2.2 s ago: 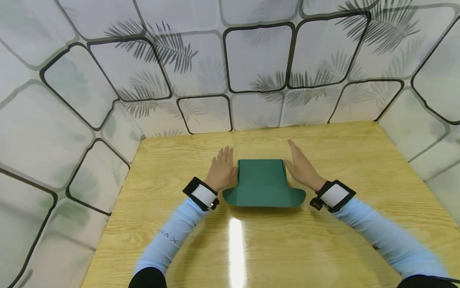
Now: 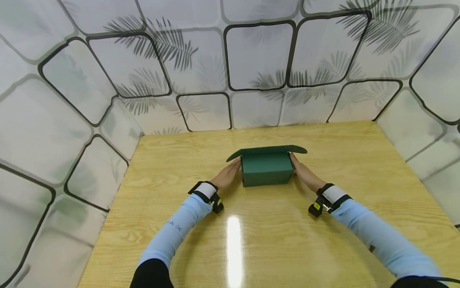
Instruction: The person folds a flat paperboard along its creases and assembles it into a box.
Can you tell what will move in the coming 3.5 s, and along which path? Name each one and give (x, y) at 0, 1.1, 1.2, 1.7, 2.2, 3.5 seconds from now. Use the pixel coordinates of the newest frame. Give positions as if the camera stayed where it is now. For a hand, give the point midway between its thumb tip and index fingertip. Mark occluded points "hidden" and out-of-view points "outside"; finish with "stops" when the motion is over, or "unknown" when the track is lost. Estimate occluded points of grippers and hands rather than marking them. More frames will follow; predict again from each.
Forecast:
left hand: (241, 159) (236, 151) (239, 148) (244, 146) (244, 158) (245, 167)
right hand: (287, 155) (297, 153) (293, 150) (288, 143) (285, 159) (288, 157)

